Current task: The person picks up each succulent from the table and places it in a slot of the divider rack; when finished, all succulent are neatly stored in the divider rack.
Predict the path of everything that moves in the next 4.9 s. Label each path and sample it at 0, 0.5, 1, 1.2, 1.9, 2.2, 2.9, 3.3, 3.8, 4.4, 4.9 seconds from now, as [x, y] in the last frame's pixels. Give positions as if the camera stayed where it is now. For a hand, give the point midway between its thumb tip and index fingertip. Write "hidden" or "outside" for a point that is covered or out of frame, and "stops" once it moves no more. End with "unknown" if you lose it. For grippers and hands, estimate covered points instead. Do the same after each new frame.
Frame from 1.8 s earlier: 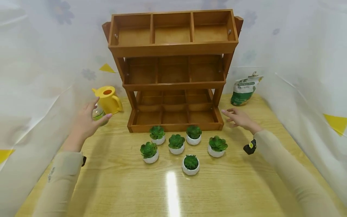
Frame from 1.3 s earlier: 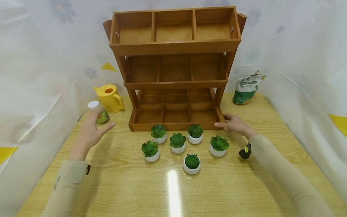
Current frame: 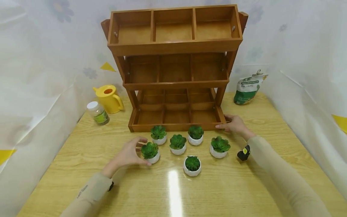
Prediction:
green succulent in white pot: [151, 153] [151, 153] [151, 153] [151, 154] [146, 147] [142, 136] [141, 120] [145, 114] [148, 114] [149, 117] [150, 117]
left hand: [151, 151] [153, 153] [154, 155] [154, 156] [149, 148] [145, 138] [144, 121] [146, 115] [150, 116] [151, 118] [151, 119]

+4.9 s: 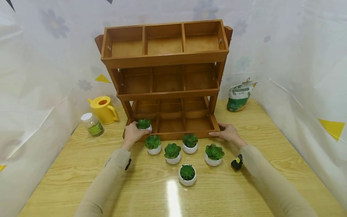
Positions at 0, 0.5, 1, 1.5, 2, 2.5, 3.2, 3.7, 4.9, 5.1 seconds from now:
green succulent in white pot: [153, 145] [153, 145] [153, 145] [153, 145] [153, 145] [153, 145] [153, 145] [153, 144] [155, 139] [156, 134]
left hand: [146, 128] [145, 127] [145, 128] [145, 128] [143, 125] [150, 140] [156, 143] [156, 143] [157, 139] [158, 133]

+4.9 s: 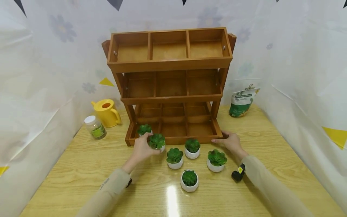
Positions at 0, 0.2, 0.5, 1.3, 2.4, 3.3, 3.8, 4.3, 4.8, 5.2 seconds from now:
green succulent in white pot: [158, 143] [159, 138] [164, 130] [174, 127] [175, 129] stops
left hand: [159, 142] [160, 137] [165, 130] [175, 125] [176, 129] [176, 129] unknown

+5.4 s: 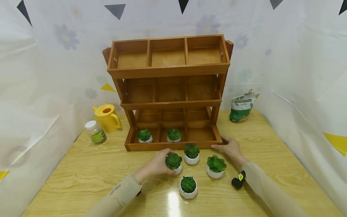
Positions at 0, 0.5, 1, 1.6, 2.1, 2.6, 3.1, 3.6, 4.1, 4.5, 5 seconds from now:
green succulent in white pot: [174, 163] [174, 163] [174, 163] [176, 155] [186, 143] [194, 138] [194, 135] [197, 132] [200, 132] stops
left hand: [178, 163] [177, 164] [177, 165] [179, 157] [189, 144] [197, 138] [197, 135] [199, 132] [202, 133] stops

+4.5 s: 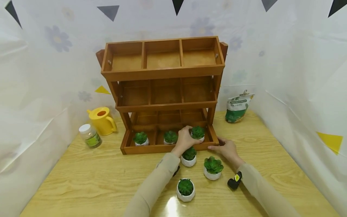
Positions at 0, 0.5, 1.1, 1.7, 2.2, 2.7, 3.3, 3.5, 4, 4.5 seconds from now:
left hand: [199, 134] [200, 134] [201, 135] [201, 136] [199, 135] [196, 148] [189, 175] [187, 181] [188, 190] [188, 191]

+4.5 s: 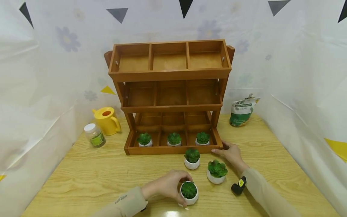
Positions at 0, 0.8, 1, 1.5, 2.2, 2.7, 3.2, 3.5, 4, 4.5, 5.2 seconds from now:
dark spiky succulent in white pot: [189, 192] [186, 192] [185, 190] [178, 171] [157, 137] [146, 113] [138, 103] [137, 101] [137, 99] [140, 98] [141, 98]
left hand: [191, 194] [190, 194] [189, 191] [182, 173] [161, 139] [148, 114] [140, 103] [139, 101] [139, 98] [143, 98] [144, 98]

